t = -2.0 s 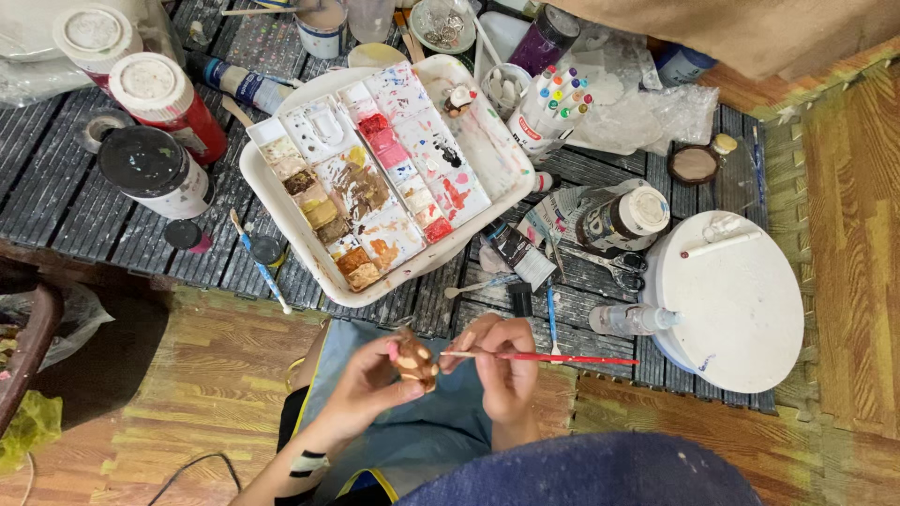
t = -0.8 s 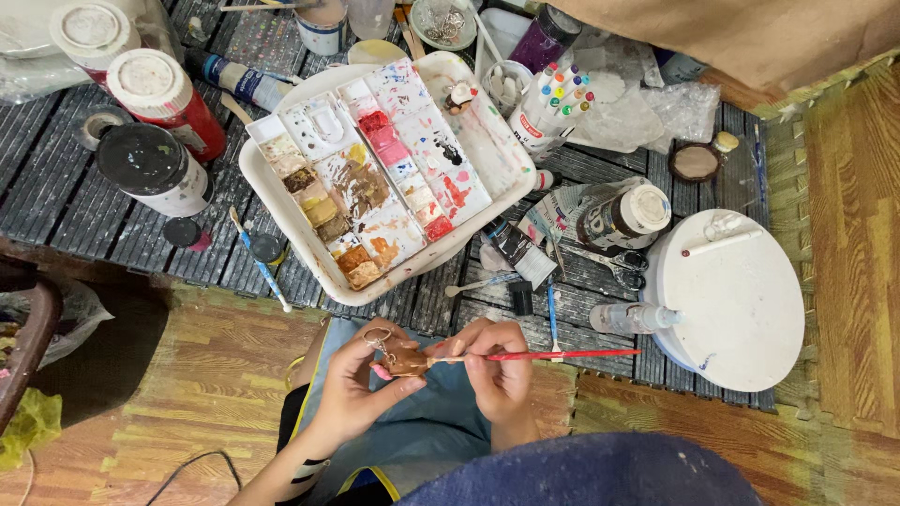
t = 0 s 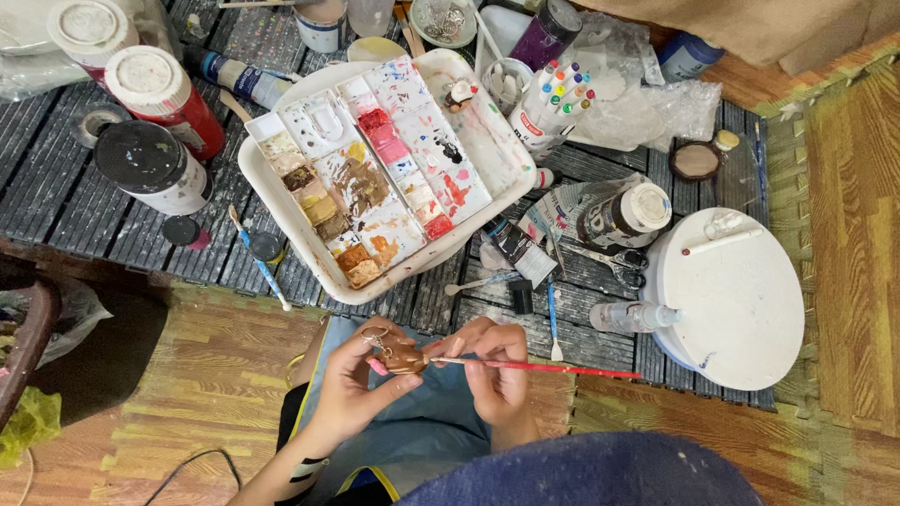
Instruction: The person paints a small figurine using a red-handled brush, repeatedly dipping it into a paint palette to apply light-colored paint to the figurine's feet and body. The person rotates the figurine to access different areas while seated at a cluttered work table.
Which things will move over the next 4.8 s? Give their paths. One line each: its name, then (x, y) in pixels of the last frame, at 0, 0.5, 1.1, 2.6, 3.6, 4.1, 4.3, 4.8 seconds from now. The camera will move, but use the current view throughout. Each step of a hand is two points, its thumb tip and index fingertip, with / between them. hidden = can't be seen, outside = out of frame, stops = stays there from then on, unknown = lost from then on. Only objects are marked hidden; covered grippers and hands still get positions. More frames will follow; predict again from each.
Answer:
brown bear figurine keychain with pink bow: (399, 357) (399, 354) (398, 353) (408, 328) (409, 332) (409, 329) stops
red-handled paintbrush: (533, 367) (529, 374) (530, 369) (529, 338) (540, 345) (501, 376) (472, 376) (465, 371)
left hand: (419, 384)/(407, 355) (416, 382)/(400, 355) (417, 381)/(400, 356) (389, 354)/(399, 322) (392, 359)/(402, 329) (393, 357)/(401, 326) stops
right hand: (467, 358)/(480, 350) (460, 360)/(470, 352) (464, 359)/(471, 353) (474, 327)/(476, 321) (481, 332)/(489, 330) (465, 349)/(479, 338) (417, 363)/(461, 346) (426, 340)/(456, 347)

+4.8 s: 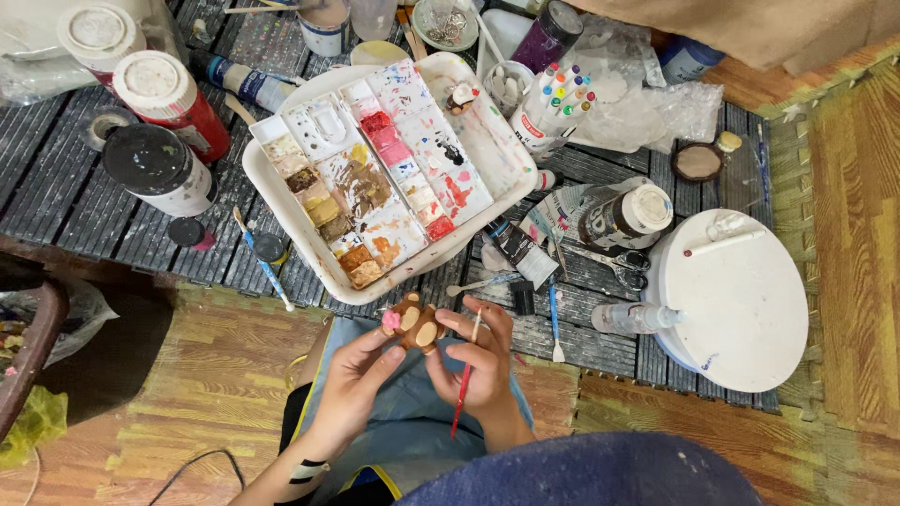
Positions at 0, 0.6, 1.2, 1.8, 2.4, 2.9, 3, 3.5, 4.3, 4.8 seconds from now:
brown bear figurine keychain with pink bow: (413, 323) (408, 321) (407, 317) (404, 314) (397, 312) (415, 327) (412, 328) (409, 335) (407, 333) (358, 337)
red-handled paintbrush: (467, 371) (474, 374) (472, 365) (473, 362) (471, 362) (489, 369) (503, 369) (496, 393) (499, 392) (517, 321)
left hand: (399, 352)/(405, 320) (397, 351)/(402, 320) (402, 349)/(400, 315) (375, 333)/(388, 313) (365, 322)/(387, 310) (394, 346)/(408, 316) (392, 345)/(408, 320) (385, 346)/(413, 345) (381, 344)/(413, 338) (336, 348)/(362, 313)
right hand: (428, 340)/(458, 347) (417, 373)/(456, 342) (416, 365)/(451, 319) (418, 369)/(451, 316) (426, 350)/(453, 319) (465, 338)/(463, 324) (484, 339)/(471, 333) (476, 376)/(473, 369) (479, 373)/(474, 369) (479, 298)/(479, 295)

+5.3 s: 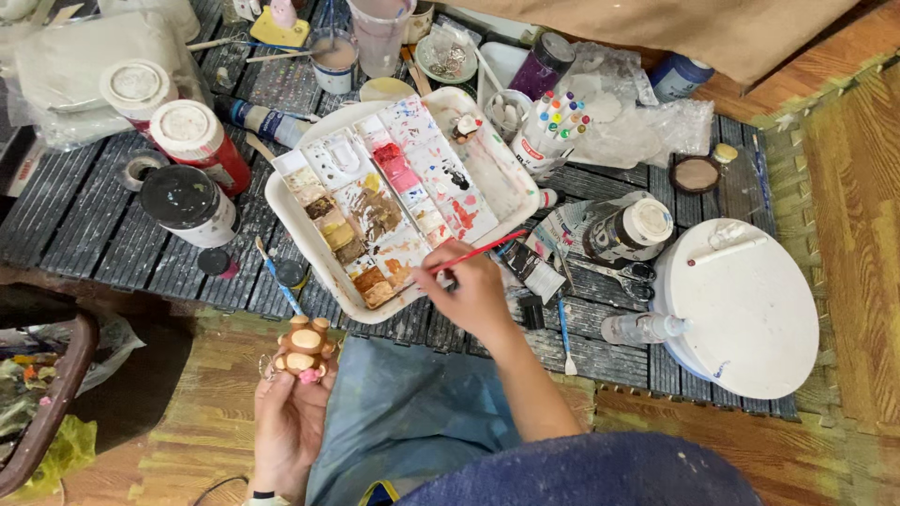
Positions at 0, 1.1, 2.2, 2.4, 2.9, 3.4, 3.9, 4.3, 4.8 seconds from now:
brown bear figurine keychain with pink bow: (305, 349) (390, 354) (399, 359) (400, 360) (401, 361) (402, 364) (394, 361) (309, 344) (335, 339)
red-handled paintbrush: (461, 259) (525, 377) (528, 375) (528, 371) (524, 360) (522, 355) (529, 346) (455, 287) (431, 267)
left hand: (287, 368)/(302, 334) (368, 375)/(376, 350) (376, 381)/(383, 355) (376, 381)/(383, 356) (377, 379)/(387, 356) (376, 380)/(390, 357) (370, 374)/(383, 355) (285, 354)/(311, 339) (314, 352)/(339, 335)
right hand: (415, 271)/(430, 273) (452, 372)/(459, 367) (451, 365)/(460, 362) (456, 361)/(463, 359) (459, 363)/(462, 362) (464, 361)/(465, 361) (472, 350)/(473, 353) (405, 301)/(413, 296) (395, 289)/(402, 286)

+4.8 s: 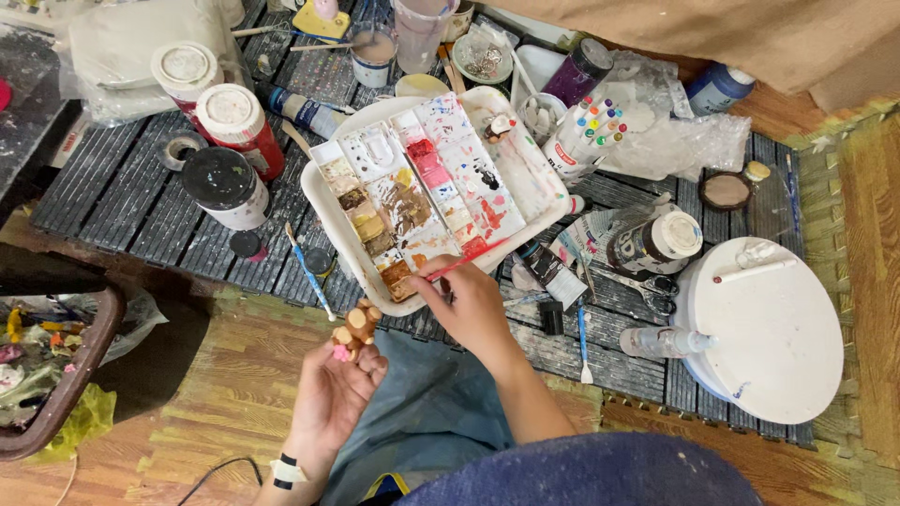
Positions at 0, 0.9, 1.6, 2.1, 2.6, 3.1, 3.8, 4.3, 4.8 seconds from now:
brown bear figurine keychain with pink bow: (356, 329) (428, 331) (430, 333) (427, 332) (427, 332) (319, 314) (323, 317) (326, 316) (330, 314)
red-handled paintbrush: (456, 264) (537, 383) (539, 387) (540, 393) (542, 393) (527, 302) (488, 278) (485, 286) (530, 300)
left hand: (335, 340)/(360, 326) (413, 345)/(434, 349) (406, 341)/(433, 340) (404, 339)/(434, 337) (404, 339)/(428, 342) (305, 330)/(328, 316) (302, 332)/(324, 324) (304, 331)/(331, 314) (310, 331)/(332, 317)
right hand: (419, 284)/(426, 281) (476, 362)/(490, 358) (472, 359)/(491, 356) (472, 361)/(491, 358) (473, 361)/(493, 354) (468, 287)/(472, 282) (441, 284)/(447, 281) (441, 288)/(446, 284) (479, 296)/(479, 292)

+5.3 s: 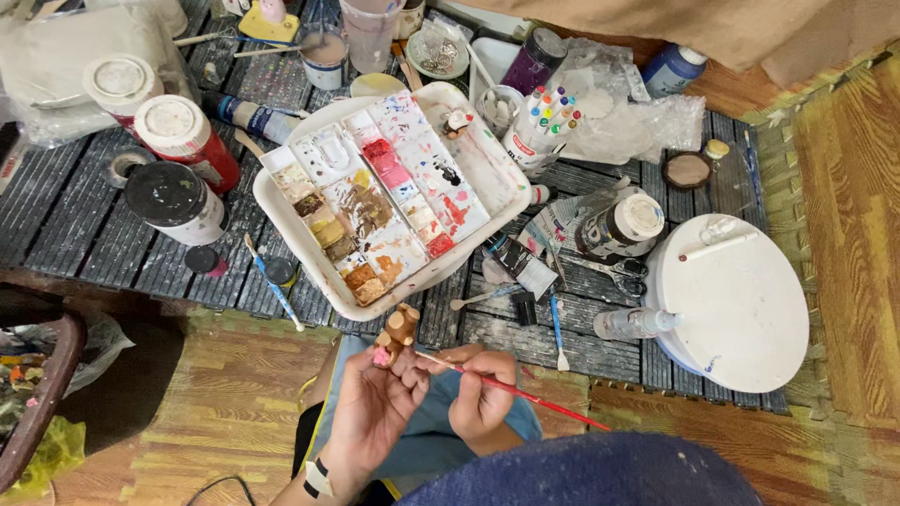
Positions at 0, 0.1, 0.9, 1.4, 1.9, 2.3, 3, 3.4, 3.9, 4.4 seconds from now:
red-handled paintbrush: (512, 391) (507, 389) (496, 386) (488, 393) (514, 391) stops
left hand: (375, 347)/(402, 350) (378, 348)/(407, 350) (378, 347)/(405, 341) (386, 350)/(412, 350) (386, 347)/(419, 356) (386, 345)/(414, 355) (391, 347)/(413, 356) (393, 347)/(420, 350) stops

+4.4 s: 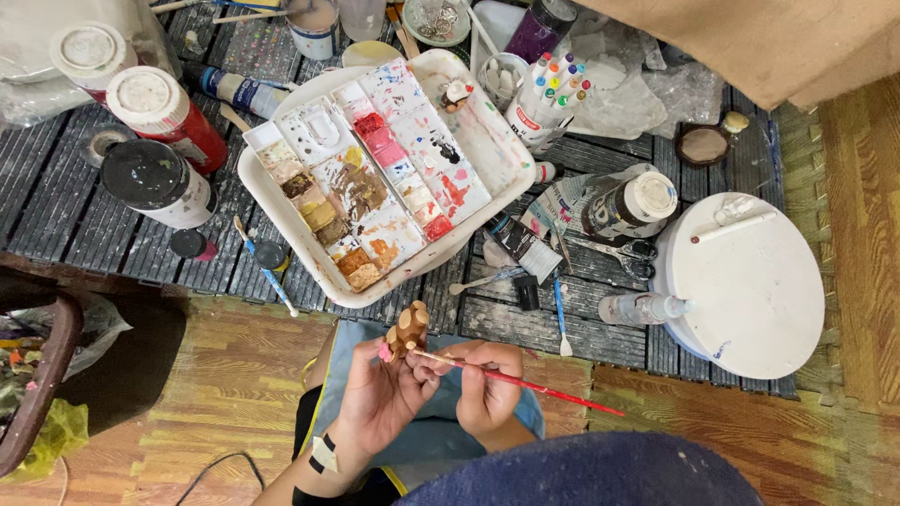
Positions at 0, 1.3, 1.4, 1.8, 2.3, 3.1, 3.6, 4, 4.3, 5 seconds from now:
red-handled paintbrush: (517, 382) (520, 379) (522, 381) (523, 380) (517, 358) (534, 386) (535, 378) (534, 379) (535, 379) (536, 371)
left hand: (383, 338)/(419, 348) (392, 342)/(421, 346) (392, 343)/(423, 344) (388, 341)/(421, 339) (375, 355)/(402, 324) stops
right hand: (470, 366)/(474, 356) (473, 359)/(478, 352) (477, 361)/(479, 356) (474, 360)/(478, 351) (489, 350)/(480, 348) (492, 384)/(482, 364) (493, 371)/(484, 356) (495, 373)/(486, 359) (491, 374)/(483, 360) (496, 360)/(486, 351)

